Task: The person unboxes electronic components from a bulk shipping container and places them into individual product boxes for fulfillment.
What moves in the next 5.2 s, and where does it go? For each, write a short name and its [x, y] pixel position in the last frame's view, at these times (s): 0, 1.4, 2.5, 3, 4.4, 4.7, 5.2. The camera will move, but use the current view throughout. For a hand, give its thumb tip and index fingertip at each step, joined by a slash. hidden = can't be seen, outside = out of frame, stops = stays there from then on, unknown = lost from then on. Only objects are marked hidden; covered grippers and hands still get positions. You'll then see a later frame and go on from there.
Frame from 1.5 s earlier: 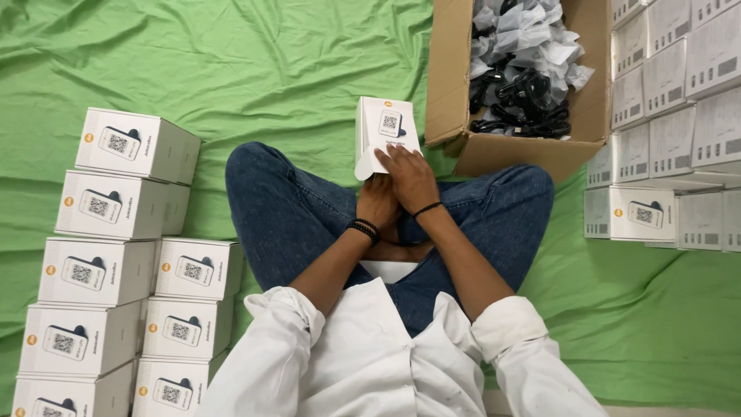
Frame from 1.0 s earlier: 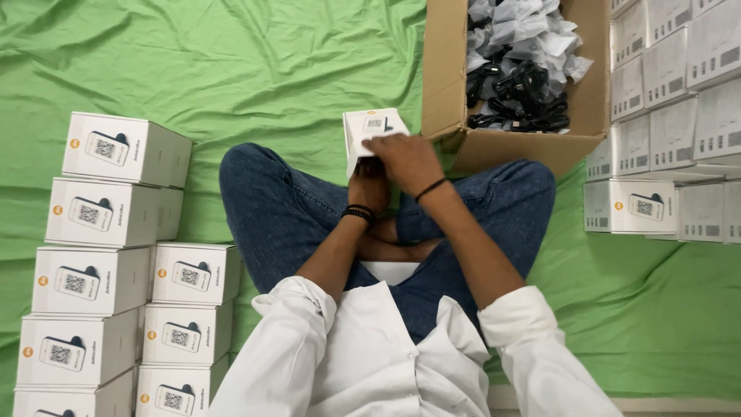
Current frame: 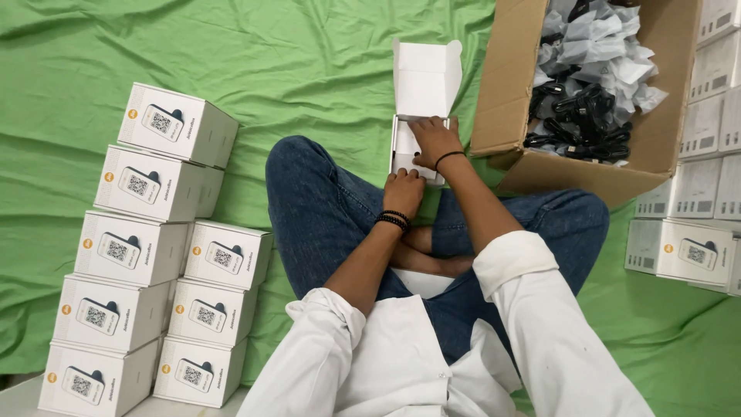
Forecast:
white cardboard insert: [411, 141] [334, 141] stops
coiled black cable: hidden [581, 135] [598, 134] [605, 132] [417, 159] hidden hidden
adapter in translucent bag: hidden hidden hidden hidden [383, 143] [424, 150] [416, 172]
left hand: [417, 186]/[418, 186] [483, 174]/[472, 164] [553, 93]/[564, 80] [558, 104]/[564, 76] [393, 164]/[380, 147] [419, 180]/[409, 137] [413, 173]/[413, 154]
right hand: [418, 161]/[413, 122] [571, 132]/[574, 124] [599, 124]/[610, 131] [597, 125]/[610, 133] [426, 163]/[426, 156] [422, 174]/[421, 171] [417, 183]/[421, 161]

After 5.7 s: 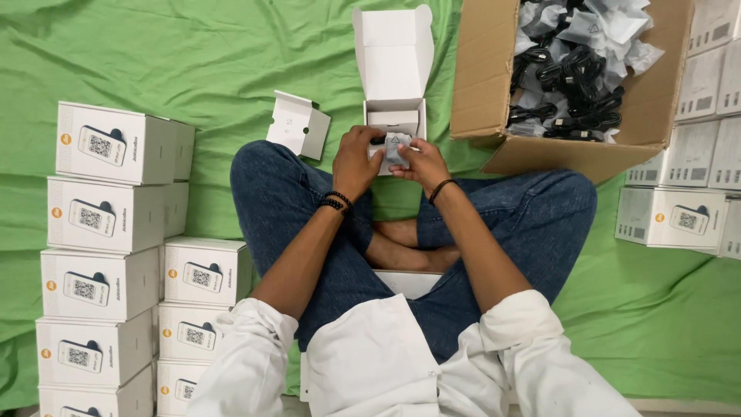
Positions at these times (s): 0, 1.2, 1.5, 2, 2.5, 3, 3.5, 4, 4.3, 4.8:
white cardboard insert: [298, 126] [298, 126] [298, 126] [298, 126] [298, 126] [298, 126] [290, 117] [293, 91] [384, 104] [396, 119]
adapter in translucent bag: [395, 151] [399, 135] [398, 133] [394, 127] [395, 127] [393, 122] [393, 119] [393, 119] hidden hidden
left hand: [382, 153]/[380, 136] [379, 154]/[379, 146] [378, 154]/[379, 143] [378, 153]/[378, 143] [377, 153]/[380, 143] [375, 153]/[375, 126] [307, 126]/[270, 129] [305, 116]/[274, 107] [357, 118]/[352, 96] [369, 129]/[367, 112]
right hand: [399, 146]/[397, 146] [398, 138]/[408, 130] [399, 134]/[405, 130] [394, 136]/[405, 119] [395, 134]/[406, 118] [395, 130]/[405, 116] [339, 111]/[337, 92] [326, 99]/[325, 73] [416, 117]/[422, 92] [422, 134]/[428, 111]

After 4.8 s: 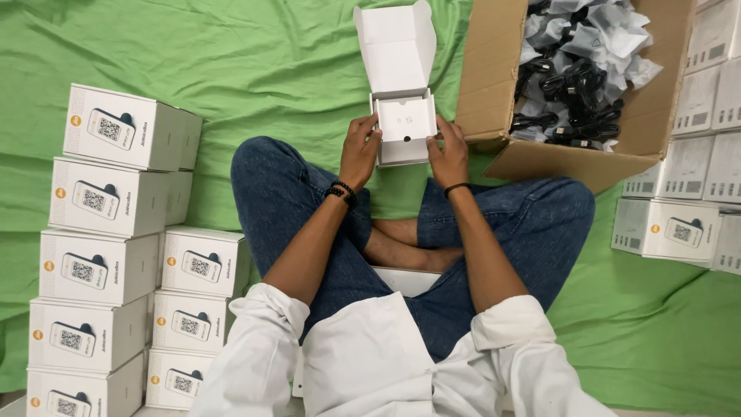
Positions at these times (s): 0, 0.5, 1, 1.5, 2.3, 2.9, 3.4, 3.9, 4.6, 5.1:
white product box with QR picture: [402, 114] [405, 117] [402, 127] [401, 126] [402, 127] [400, 114] [398, 137] [416, 114] [421, 133] [401, 154]
left hand: [378, 131]/[377, 114] [381, 145]/[375, 121] [390, 149]/[393, 135] [392, 143]/[400, 132] [387, 124]/[384, 103] [340, 58]/[362, 74] [373, 129]/[357, 112] [375, 114]/[382, 112] [394, 133]/[383, 118] [378, 133]/[375, 120]
right hand: [429, 138]/[437, 116] [424, 154]/[441, 116] [427, 164]/[436, 122] [425, 172]/[433, 130] [423, 132]/[437, 110] [471, 42]/[446, 48] [424, 129]/[430, 114] [452, 115]/[442, 114] [446, 133]/[457, 116] [425, 153]/[430, 128]

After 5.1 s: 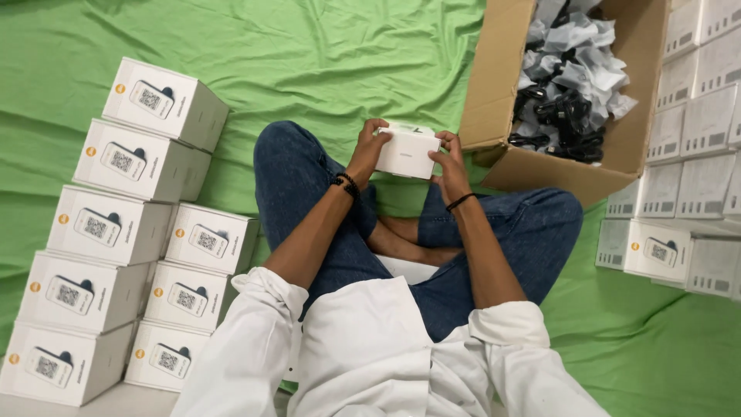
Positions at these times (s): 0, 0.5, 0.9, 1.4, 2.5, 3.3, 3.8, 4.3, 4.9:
white product box with QR picture: [408, 152] [184, 123] [186, 180] [183, 185] [215, 196] stops
white product box with QR picture: hidden hidden hidden hidden hidden hidden [729, 139] [461, 121] [414, 144]
left hand: [388, 133]/[386, 123] [210, 166]/[181, 152] [210, 207]/[199, 196] [228, 207]/[213, 197] [676, 144]/[702, 119] outside/[728, 156] [656, 80]/[640, 89] [409, 82]/[423, 102] [369, 114]/[380, 124]
right hand: [429, 154]/[434, 133] [245, 120]/[233, 83] [218, 171]/[211, 149] [217, 176]/[199, 156] outside unknown

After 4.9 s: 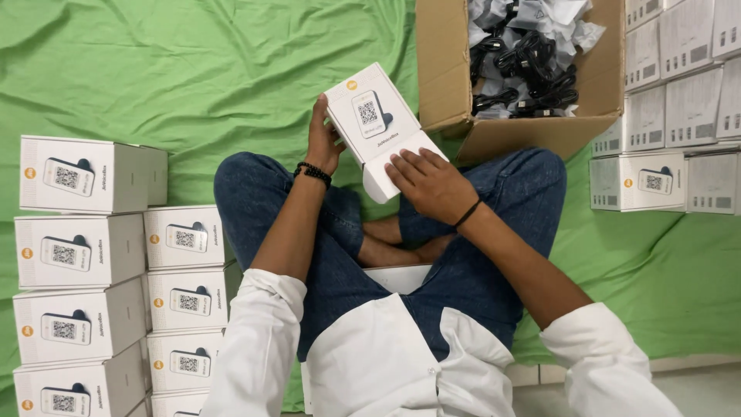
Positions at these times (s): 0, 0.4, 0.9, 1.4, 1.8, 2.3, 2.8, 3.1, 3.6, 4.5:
white product box with QR picture: [376, 122] [373, 141] [365, 132] [362, 128] [363, 125] [364, 135] [370, 115] [364, 122] stops
white cardboard insert: hidden hidden [357, 136] [357, 136] [353, 131] [353, 115] [278, 116] [269, 120] stops
left hand: [322, 99]/[338, 105] [335, 109]/[336, 109] [338, 136]/[326, 121] [337, 137]/[327, 126] [333, 141]/[329, 126] [331, 140]/[328, 126] [356, 141]/[340, 130] [360, 149]/[352, 130] [408, 113]/[411, 103] [512, 52]/[506, 43]
right hand: [406, 187]/[385, 163] [401, 145]/[388, 132] [375, 53]/[350, 31] [363, 156]/[350, 121] [365, 153]/[347, 115] [363, 138]/[349, 98] [285, 126]/[276, 84] [380, 111]/[383, 82] [538, 87]/[541, 79] [522, 74]/[536, 57]

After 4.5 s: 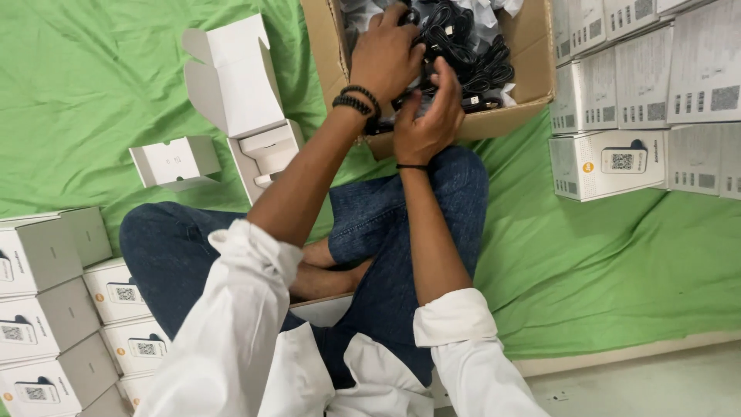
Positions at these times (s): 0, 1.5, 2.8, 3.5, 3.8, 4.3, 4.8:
adapter in translucent bag: hidden [269, 83] [243, 189] [237, 180] [233, 192] [266, 189] [282, 158]
left hand: [418, 49]/[412, 36] [281, 115]/[253, 71] [197, 192]/[169, 176] [251, 203]/[237, 177] [219, 203]/[184, 179] [254, 192]/[249, 186] [252, 175]/[252, 160]
right hand: [415, 90]/[428, 66] [415, 90]/[439, 75] [259, 219]/[260, 198] [252, 208]/[255, 188] [257, 207]/[262, 182] [272, 196]/[274, 185] [277, 156]/[286, 164]

